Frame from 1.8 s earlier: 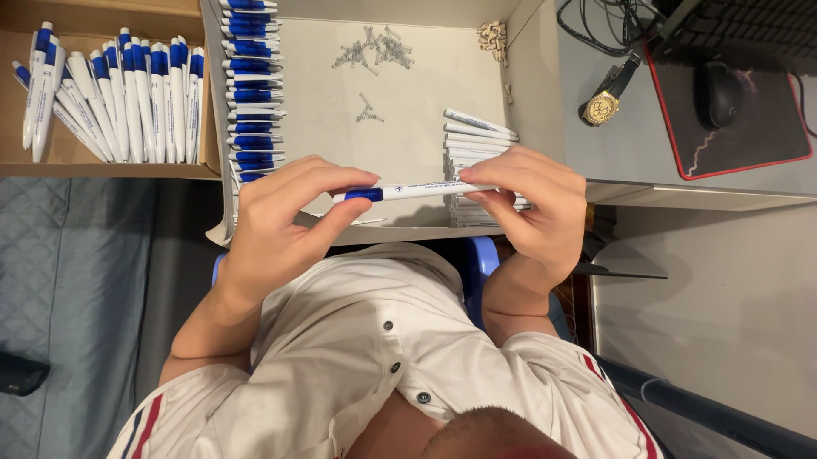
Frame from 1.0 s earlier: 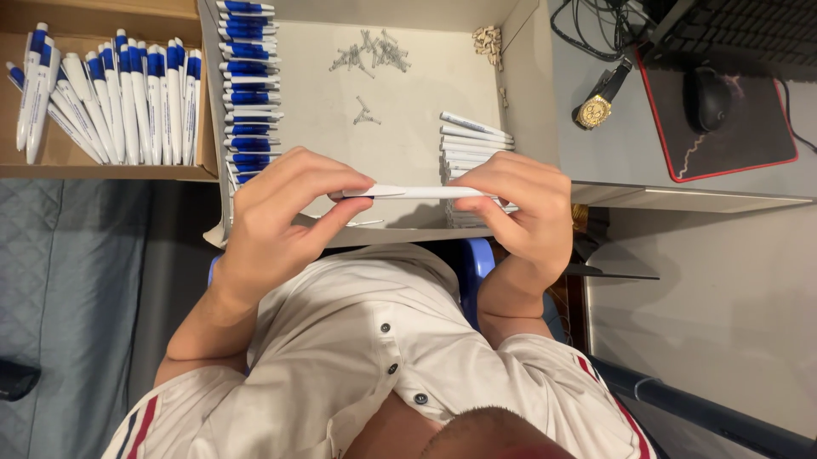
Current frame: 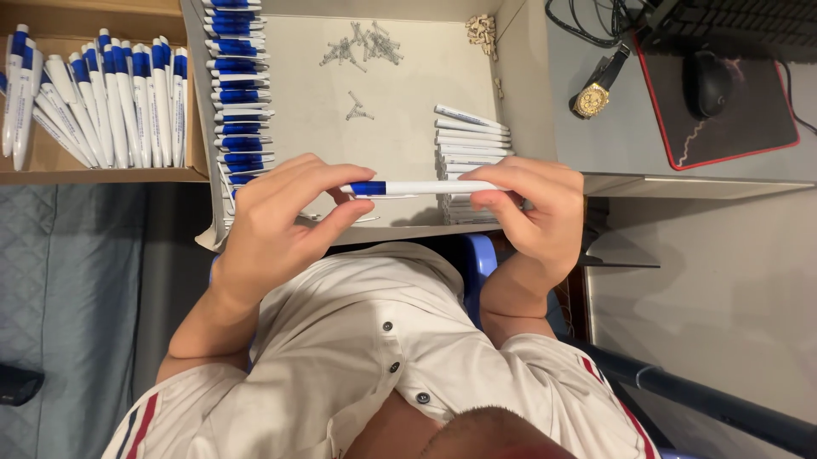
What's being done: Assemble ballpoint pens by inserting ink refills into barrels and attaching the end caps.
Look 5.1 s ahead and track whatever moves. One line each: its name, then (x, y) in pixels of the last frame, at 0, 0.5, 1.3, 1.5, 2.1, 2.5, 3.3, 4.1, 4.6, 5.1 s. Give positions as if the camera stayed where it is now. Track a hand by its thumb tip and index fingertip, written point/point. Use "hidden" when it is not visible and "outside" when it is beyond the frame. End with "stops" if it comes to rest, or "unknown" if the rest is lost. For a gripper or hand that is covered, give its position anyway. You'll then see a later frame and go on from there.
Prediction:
assembled white and blue pen: (421, 187) (408, 184) (363, 166) (236, 132) (11, 125) hidden hidden hidden hidden hidden
brown cardboard box of pens: (100, 92) (100, 92) (100, 92) (100, 92) (100, 92) (100, 92) (100, 92) (77, 88) (80, 101) (85, 100)
left hand: (369, 195)/(373, 177) (353, 188)/(362, 174) (303, 176)/(294, 156) (180, 134)/(144, 114) outside/(25, 110) (44, 57)/(38, 43) (85, 45)/(62, 37) (182, 108)/(191, 50) (189, 124)/(193, 63) (241, 68)/(235, 51)
right hand: (471, 190)/(465, 187) (454, 186)/(447, 180) (455, 178)/(442, 147) (478, 169)/(453, 182) (478, 177)/(462, 184) (476, 170)/(480, 174) (469, 150)/(476, 155) (471, 150)/(478, 155) (473, 149)/(481, 155) (467, 150)/(471, 152)

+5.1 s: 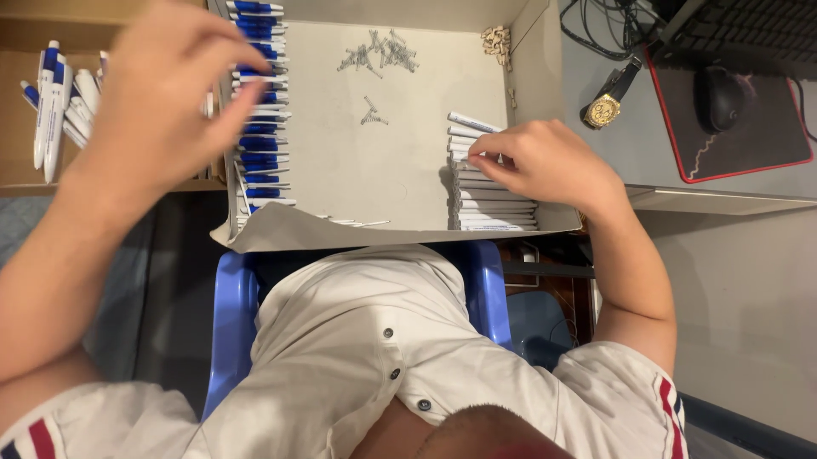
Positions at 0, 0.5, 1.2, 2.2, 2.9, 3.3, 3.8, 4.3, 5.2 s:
thin white ink refill: (355, 224) (355, 224) (336, 224) (362, 178) (386, 91) (388, 94) (388, 87) (388, 73) (393, 54)
left hand: (261, 76)/(256, 59) (324, 216)/(314, 202) (310, 220)/(314, 217) (346, 181)/(333, 185) (369, 112)/(356, 93) (364, 110)/(356, 99) (365, 106)/(358, 97) (363, 77)/(359, 86) (374, 61)/(361, 65)

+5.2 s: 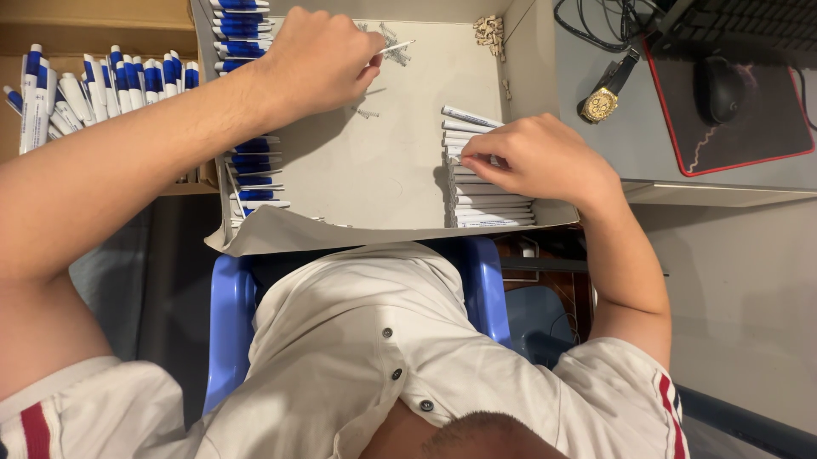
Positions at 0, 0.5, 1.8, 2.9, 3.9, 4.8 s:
thin white ink refill: (384, 50) (386, 20) (391, 35) (392, 45) (391, 41) (380, 28)
small metal spring: hidden (390, 47) (425, 71) (423, 83) (433, 77) (454, 80)
small metal spring: hidden hidden (421, 78) (417, 83) (420, 82) (388, 62)
left hand: (365, 57)/(352, 62) (383, 46)/(380, 47) (433, 94)/(406, 87) (411, 87)/(406, 100) (410, 86)/(403, 100) (381, 63)/(370, 67)
right hand: (473, 157)/(480, 166) (476, 143)/(477, 151) (430, 69)/(432, 81) (421, 91)/(435, 100) (437, 84)/(444, 92) (452, 86)/(448, 92)

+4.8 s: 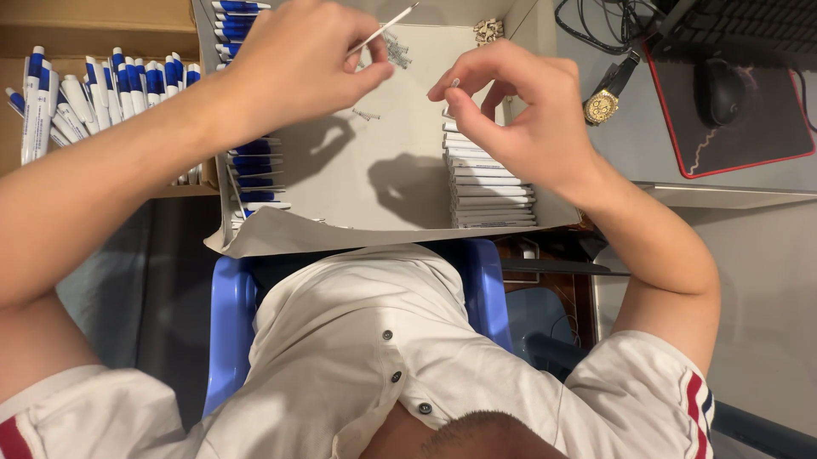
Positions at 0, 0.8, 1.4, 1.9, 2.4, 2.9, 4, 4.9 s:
thin white ink refill: (380, 31) (369, 67) (414, 62) (409, 138) (414, 145) (407, 144) (384, 177) (376, 183)
small metal spring: (454, 83) (446, 134) (472, 96) (450, 135) (438, 143) (437, 143) (398, 177) (385, 183)
left hand: (381, 66)/(370, 70) (346, 83)/(343, 86) (399, 69)/(386, 67) (397, 122)/(376, 139) (400, 134)/(380, 144) (392, 135)/(375, 148) (372, 170)/(336, 183) (364, 179)/(320, 190)
right hand: (453, 89)/(448, 94) (449, 115)/(448, 129) (473, 96)/(480, 96) (463, 127)/(472, 121) (442, 145)/(449, 134) (441, 149)/(450, 139) (453, 84)/(444, 76) (460, 107)/(459, 109)

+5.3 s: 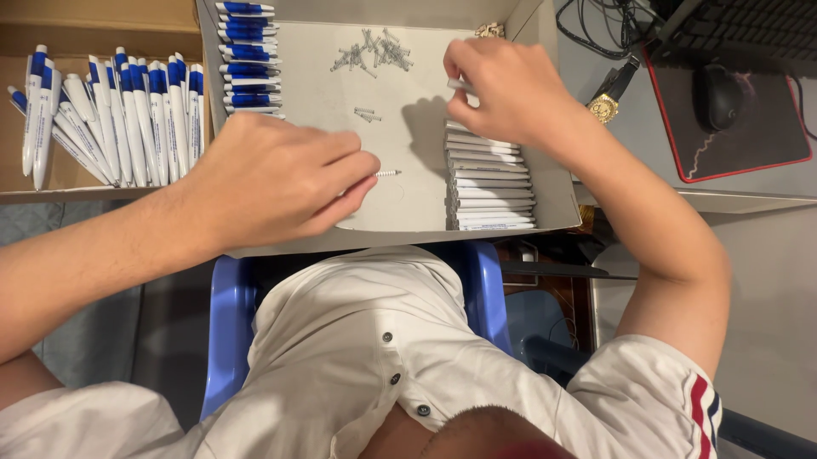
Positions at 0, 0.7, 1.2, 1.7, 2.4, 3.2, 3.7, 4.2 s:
white pen barrel: (465, 88) (445, 180) (424, 187) (420, 192) (402, 201) hidden hidden hidden
left hand: (369, 168)/(337, 179) (375, 163)/(358, 172) (402, 170)/(389, 168) (399, 178)/(376, 177) (388, 179)/(359, 187) (345, 170)/(357, 198) (351, 178)/(365, 198) (353, 179)/(363, 199)
right hand: (464, 96)/(463, 77) (424, 185)/(418, 175) (412, 207)/(421, 180) (422, 222)/(402, 168) (490, 60)/(485, 64) (506, 59)/(491, 56) (512, 67)/(498, 62) (514, 68)/(497, 59)

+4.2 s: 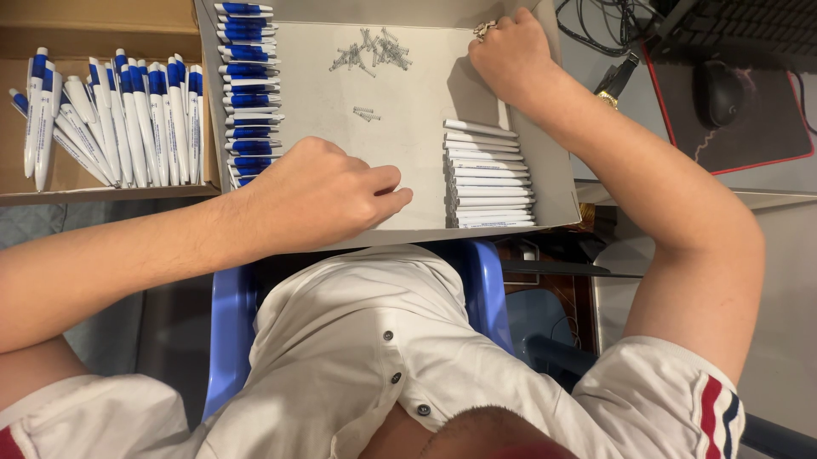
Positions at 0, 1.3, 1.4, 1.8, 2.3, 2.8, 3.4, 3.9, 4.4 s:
small beige clicker part: hidden hidden hidden hidden (449, 66) (409, 179) hidden hidden hidden
left hand: (353, 181)/(363, 200) (377, 188)/(371, 199) (380, 188)/(370, 199) (385, 188)/(369, 200) (397, 193)/(375, 192) (400, 195)/(395, 195) (396, 200)/(366, 206) (391, 198)/(380, 204) (391, 201)/(367, 206)
right hand: (513, 68)/(496, 60) (501, 75)/(487, 70) (499, 78)/(485, 70) (499, 74)/(484, 73) (461, 57)/(452, 67) (420, 178)/(416, 174) (402, 190)/(407, 195) stops

